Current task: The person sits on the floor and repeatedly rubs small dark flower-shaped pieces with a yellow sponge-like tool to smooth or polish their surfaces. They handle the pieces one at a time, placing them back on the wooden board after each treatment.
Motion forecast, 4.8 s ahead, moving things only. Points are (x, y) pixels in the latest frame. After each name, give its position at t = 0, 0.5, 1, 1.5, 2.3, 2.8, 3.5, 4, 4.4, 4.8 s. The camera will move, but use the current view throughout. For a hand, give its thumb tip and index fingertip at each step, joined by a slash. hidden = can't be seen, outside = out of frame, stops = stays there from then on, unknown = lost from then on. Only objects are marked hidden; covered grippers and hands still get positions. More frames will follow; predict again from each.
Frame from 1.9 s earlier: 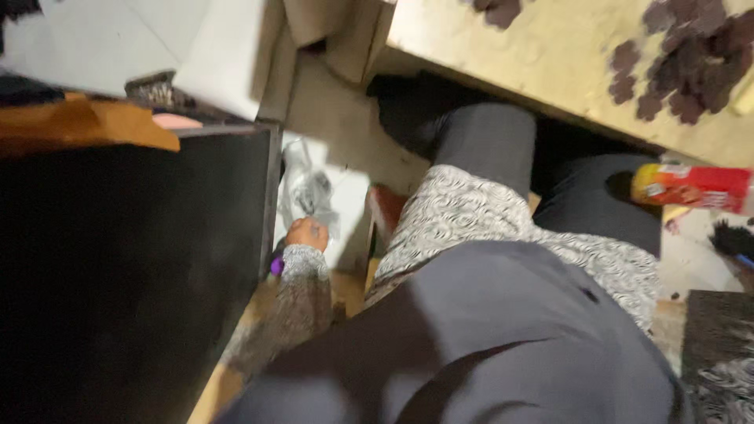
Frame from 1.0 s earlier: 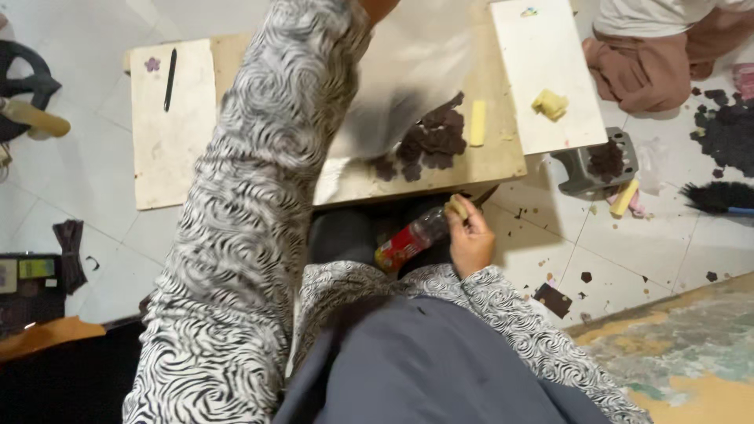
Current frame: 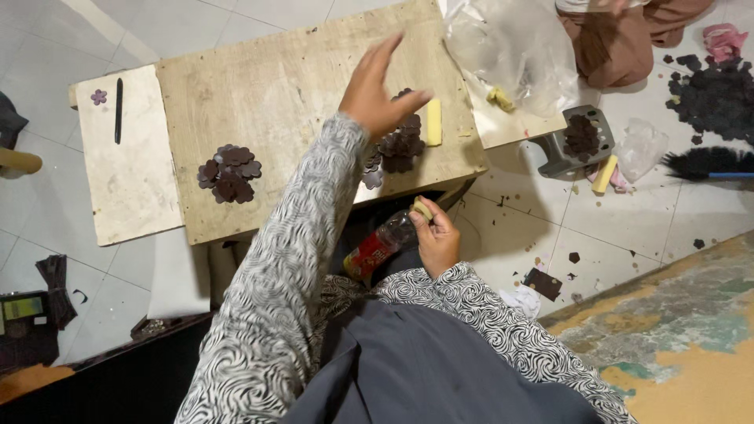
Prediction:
plastic bottle with red label and yellow cap: (384, 241) (437, 163) (502, 103) (463, 151) (575, 138) (544, 101) (522, 97) stops
small folded yellow sponge: (422, 211) (494, 131) (513, 131) (531, 130) (585, 92) (619, 68) (555, 62) (586, 89) (423, 185) (340, 176)
dark brown flower-shaped piece: hidden (336, 164) (336, 164) (336, 164) (336, 164) (336, 164) (336, 164) (333, 164) (325, 171) (334, 190)
left hand: (431, 96)/(400, 28) (361, 209)/(339, 174) (355, 157)/(316, 125) (350, 161)/(325, 139) (341, 157)/(326, 140) (350, 162)/(330, 144) (347, 159)/(327, 143) (347, 155)/(330, 141) (330, 158)/(321, 162) (335, 192)/(342, 175)
right hand: (410, 206)/(415, 188) (484, 138)/(503, 121) (505, 111)/(497, 109) (524, 129)/(540, 112) (573, 138)/(564, 125) (611, 58)/(633, 38) (546, 56)/(563, 27) (582, 82)/(595, 66) (433, 173)/(424, 175) (351, 192)/(341, 170)

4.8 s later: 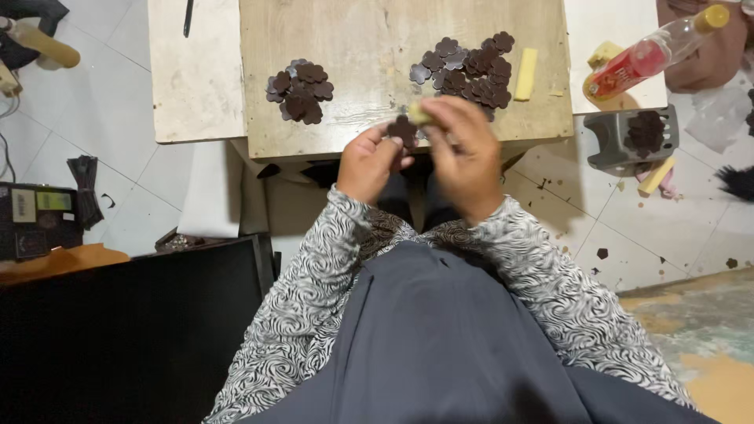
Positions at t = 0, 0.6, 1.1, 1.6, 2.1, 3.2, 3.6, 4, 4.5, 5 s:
small folded yellow sponge: (421, 113) (388, 143) (383, 146) (389, 156) (412, 134) (413, 157) (384, 155) (389, 155) (384, 161) (407, 143)
dark brown flower-shaped piece: (403, 131) (392, 134) (382, 137) (381, 145) (385, 153) (390, 155) (386, 155) (382, 155) (377, 154) (380, 160)
left hand: (399, 135)/(407, 118) (390, 151)/(404, 138) (376, 152)/(396, 140) (374, 147)/(385, 155) (373, 168)/(389, 161) (388, 165)/(398, 151) (391, 173)/(405, 162) (385, 172)/(397, 154) (369, 161)/(391, 150) (369, 167)/(385, 154)
right hand: (428, 133)/(424, 106) (415, 154)/(399, 135) (407, 166)/(393, 148) (408, 177)/(393, 158) (424, 154)/(411, 139) (422, 156)/(412, 140) (408, 179)/(389, 158) (411, 175)/(395, 156) (407, 183)/(388, 165) (417, 164)/(403, 147)

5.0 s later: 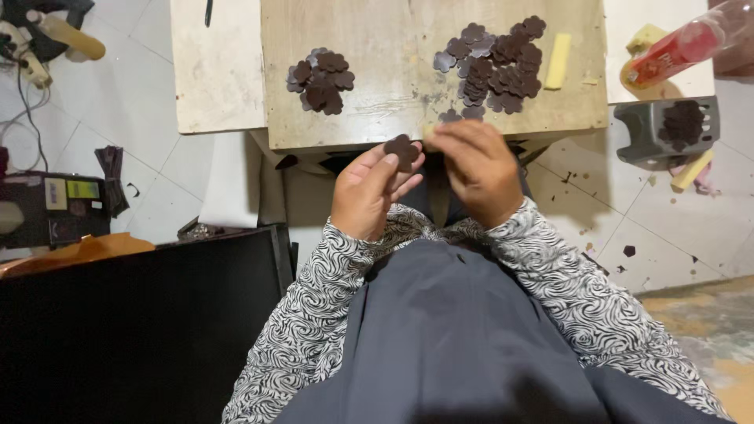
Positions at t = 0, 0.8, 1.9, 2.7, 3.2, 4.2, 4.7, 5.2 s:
small folded yellow sponge: (430, 134) (419, 153) (406, 150) (401, 159) (399, 162) (426, 139) (398, 162) (429, 137)
left hand: (389, 159)/(405, 146) (412, 165)/(425, 138) (409, 166)/(422, 147) (387, 143)/(404, 141) (384, 158)/(402, 130) (393, 166)/(407, 146) (383, 158)/(401, 138) (383, 163)/(399, 145)
right hand: (440, 156)/(427, 139) (438, 163)/(422, 148) (425, 166)/(416, 143) (418, 183)/(407, 163) (417, 184)/(404, 165) (433, 157)/(424, 140) (412, 185)/(402, 170) (428, 156)/(421, 142)

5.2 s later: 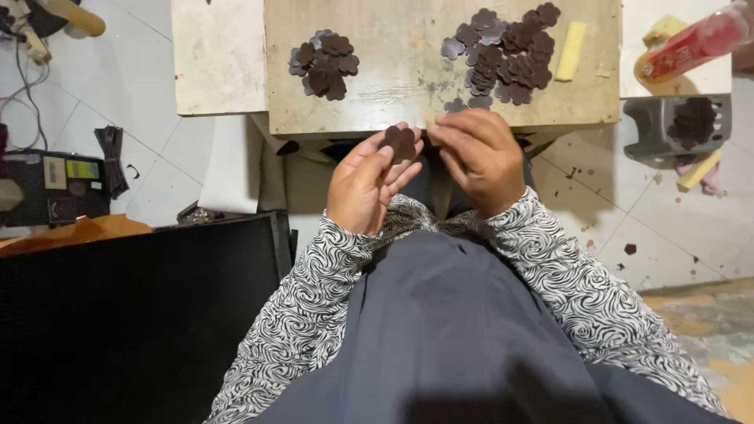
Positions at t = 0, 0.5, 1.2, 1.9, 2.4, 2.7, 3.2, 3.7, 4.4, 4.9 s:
small folded yellow sponge: (434, 127) (405, 150) (417, 153) (403, 143) (399, 157) (413, 143) (401, 146) (415, 133) (455, 153) (472, 162)
dark brown flower-shaped piece: (398, 144) (405, 140) (400, 146) (401, 145) (401, 144) (396, 148) (396, 144) (410, 157) (403, 149) (368, 125)
left hand: (386, 153)/(403, 134) (389, 144)/(409, 126) (405, 158)/(415, 131) (405, 159)/(417, 135) (385, 154)/(409, 140) (385, 144)/(407, 141) (400, 154)/(416, 136) (399, 174)/(410, 152) (383, 151)/(403, 155) (358, 119)/(368, 125)
right hand: (432, 147)/(425, 132) (421, 165)/(414, 152) (425, 155)/(412, 142) (418, 169)/(409, 152) (404, 186)/(401, 167) (422, 167)/(416, 153) (422, 164)/(413, 148) (421, 154)/(411, 136) (404, 191)/(393, 179) (475, 163)/(469, 151)

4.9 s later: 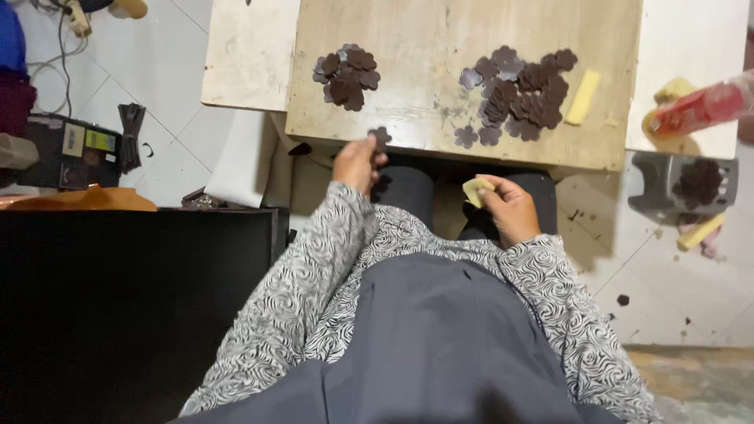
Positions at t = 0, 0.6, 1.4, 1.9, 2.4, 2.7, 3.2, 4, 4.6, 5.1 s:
small folded yellow sponge: (476, 190) (471, 179) (456, 177) (464, 174) (467, 173) (471, 171) (479, 169) (494, 158) (446, 147) (445, 148)
dark brown flower-shaped piece: (379, 139) (384, 77) stops
dark brown flower-shaped piece: (465, 135) (465, 135) (465, 135) (465, 135) (465, 135) (465, 135) (461, 138) hidden hidden (437, 157)
left hand: (372, 132)/(381, 139) (427, 151)/(415, 123) (462, 165)/(461, 167) (453, 152)/(447, 146) (418, 98)/(402, 73) (468, 134)/(464, 117) (461, 133)/(456, 117) (476, 150)/(472, 117) (453, 158)/(475, 149) (440, 163)/(459, 143)
right hand: (479, 191)/(475, 178) (479, 174)/(473, 161) (469, 178)/(464, 168) (467, 179)/(470, 159) (471, 174)/(471, 157) (474, 172)/(472, 156) (479, 167)/(478, 150) (500, 164)/(502, 150) (467, 159)/(455, 145) (464, 152)/(456, 136)

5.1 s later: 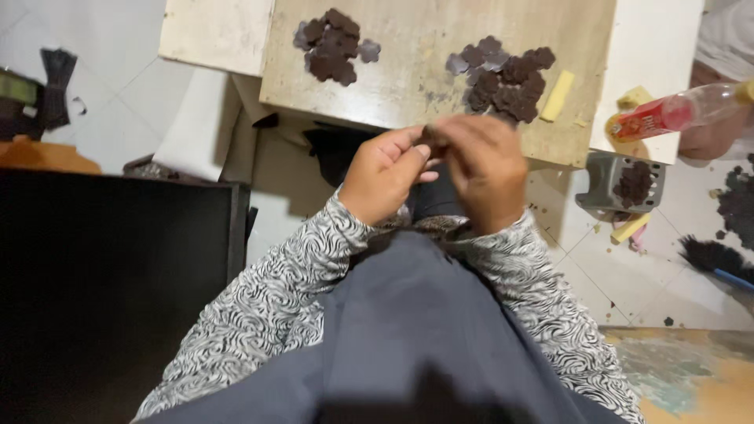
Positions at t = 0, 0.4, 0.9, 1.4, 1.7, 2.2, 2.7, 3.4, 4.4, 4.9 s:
small folded yellow sponge: (431, 133) (438, 139) (454, 135) (423, 148) (476, 137) (441, 156) (446, 144) (423, 148) (433, 147) (447, 149)
dark brown flower-shaped piece: (431, 140) (420, 135) (419, 134) (426, 132) (428, 144) (434, 142) (428, 153) (423, 136) (420, 152) (425, 151)
left hand: (423, 148)/(441, 129) (405, 144)/(424, 136) (403, 146)/(422, 138) (409, 137)/(431, 130) (412, 146)/(419, 135) (424, 149)/(442, 137) (415, 158)/(430, 146) (411, 141)/(431, 143) (414, 163)/(426, 145) (413, 164)/(420, 144)
right hand: (449, 138)/(444, 121) (447, 151)/(440, 137) (449, 151)/(449, 140) (434, 167)/(428, 157) (478, 152)/(479, 131) (452, 159)/(452, 143) (448, 153)/(446, 135) (424, 172)/(421, 159) (438, 161)/(438, 139) (452, 160)/(449, 144)

